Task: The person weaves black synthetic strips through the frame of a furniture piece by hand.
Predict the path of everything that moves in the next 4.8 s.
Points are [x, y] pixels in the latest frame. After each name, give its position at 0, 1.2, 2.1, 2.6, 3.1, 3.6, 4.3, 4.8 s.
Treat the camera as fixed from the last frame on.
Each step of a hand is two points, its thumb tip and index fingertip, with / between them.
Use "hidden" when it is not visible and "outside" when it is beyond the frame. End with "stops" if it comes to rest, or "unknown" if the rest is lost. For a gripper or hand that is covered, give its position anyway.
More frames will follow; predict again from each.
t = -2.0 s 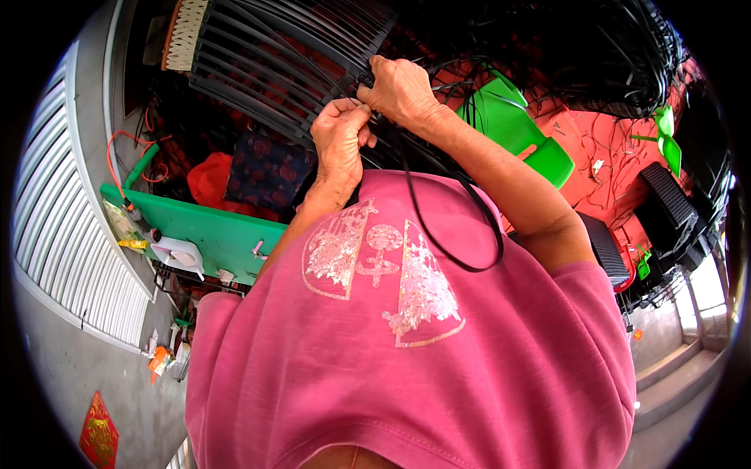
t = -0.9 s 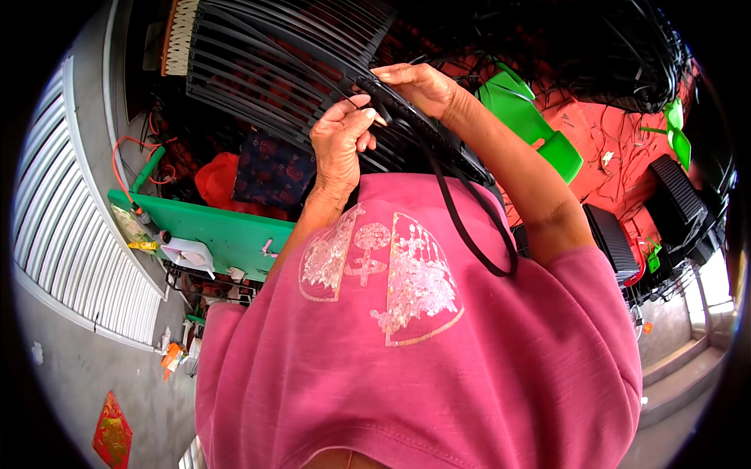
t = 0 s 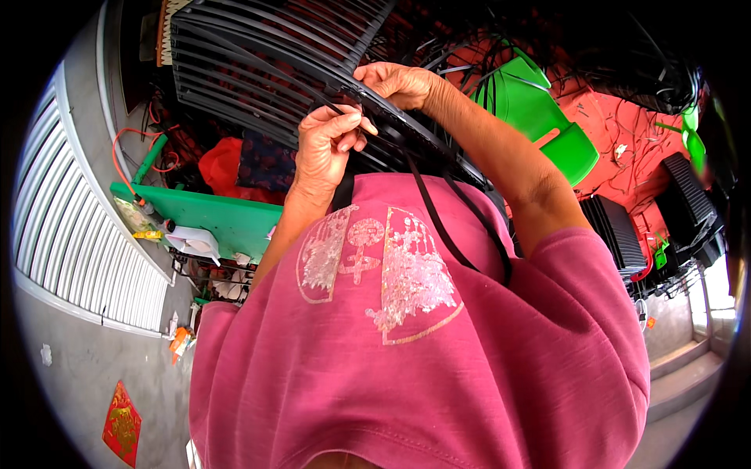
black slatted wicker furniture frame: [291, 70] [308, 60] stops
bundle of black synthetic strips: hidden [407, 69] [407, 69] [406, 68] [390, 85] [399, 90] [471, 63] [578, 198]
left hand: [352, 113]/[357, 113] [348, 112]/[354, 113] [417, 54]/[366, 50] [387, 67]/[366, 101] [415, 89]/[405, 90] [411, 93]/[402, 106] [478, 93]/[466, 93] [515, 196]/[521, 182]
right hand: [373, 90]/[342, 91] [615, 28]/[618, 4] [462, 108]/[444, 125] [409, 85]/[376, 101] [408, 88]/[413, 98] [418, 89]/[393, 103] [509, 97]/[467, 68] [656, 257]/[663, 185]

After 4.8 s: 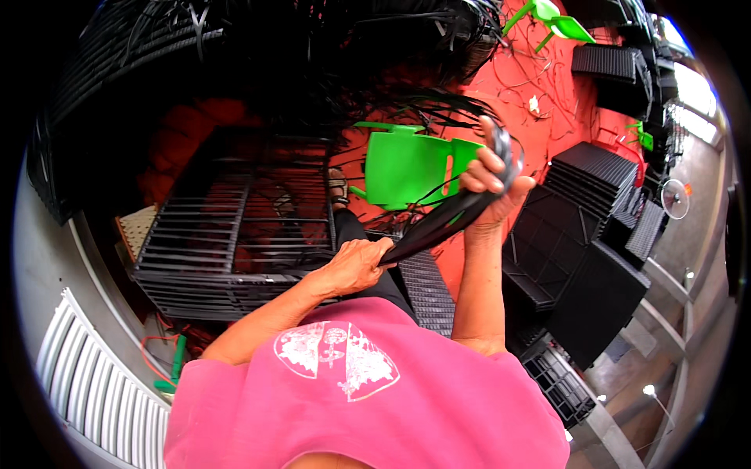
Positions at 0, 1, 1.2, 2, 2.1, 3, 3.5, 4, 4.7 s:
black slatted wicker furniture frame: [241, 229] [241, 229] [241, 229] [241, 229] [241, 229] [253, 239] [243, 217] [240, 188] [257, 220]
bundle of black synthetic strips: [446, 217] [566, 301] [567, 306] [570, 278] [568, 262] hidden hidden hidden hidden
left hand: [390, 265]/[386, 251] [385, 302]/[393, 295] [386, 299]/[393, 294] [388, 281]/[395, 274] [388, 254]/[399, 248] [232, 293]/[213, 299] [267, 274]/[281, 268] [255, 256]/[277, 225] [222, 287]/[226, 281]
right hand: [541, 186]/[485, 123] [714, 272]/[709, 236] [712, 277]/[709, 247] [726, 265]/[721, 252] [727, 251]/[721, 241] [376, 237]/[371, 239] [375, 212]/[384, 193] [363, 178]/[363, 157] [340, 288]/[327, 275]

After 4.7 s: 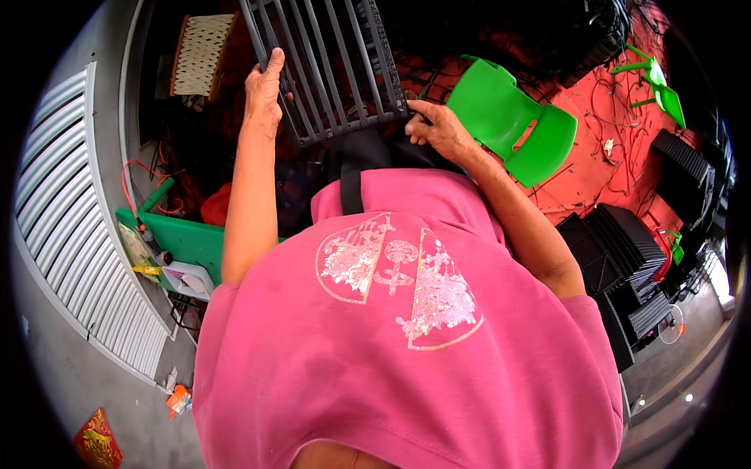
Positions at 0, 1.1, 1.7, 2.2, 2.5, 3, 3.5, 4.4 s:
black slatted wicker furniture frame: [329, 64] [342, 46] [312, 64] [309, 51] [315, 51] [363, 41] [391, 70] [381, 8]
left hand: [282, 48]/[282, 60] [323, 81]/[331, 87] [292, 27]/[291, 18] [323, 12]/outside outside outside [265, 74]/[293, 3] outside
right hand: [409, 125]/[401, 108] [403, 68]/[423, 59] [372, 89]/[390, 82] [384, 64]/[399, 71] [397, 55]/[410, 65] [434, 56]/[459, 55] [437, 136]/[466, 136] unknown

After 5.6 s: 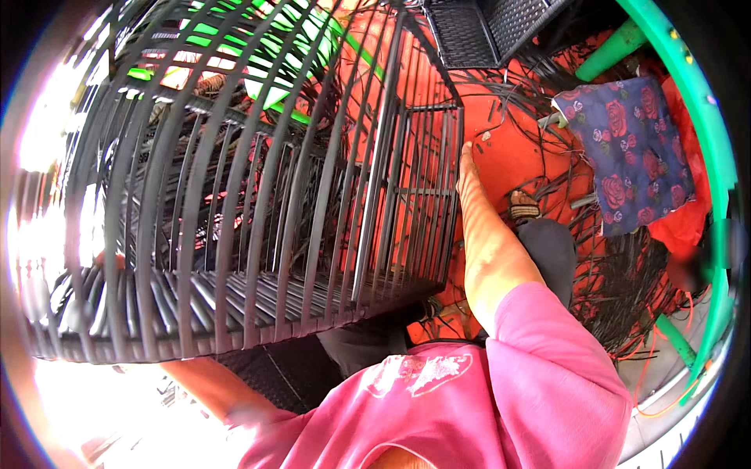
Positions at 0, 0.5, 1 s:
black slatted wicker furniture frame: [252, 188] [242, 255] [279, 352]
left hand: [86, 332]/[94, 313] [125, 403]/[127, 384] [194, 387]/[194, 390]
right hand: [454, 144]/[449, 163] [496, 55]/[493, 80] unknown

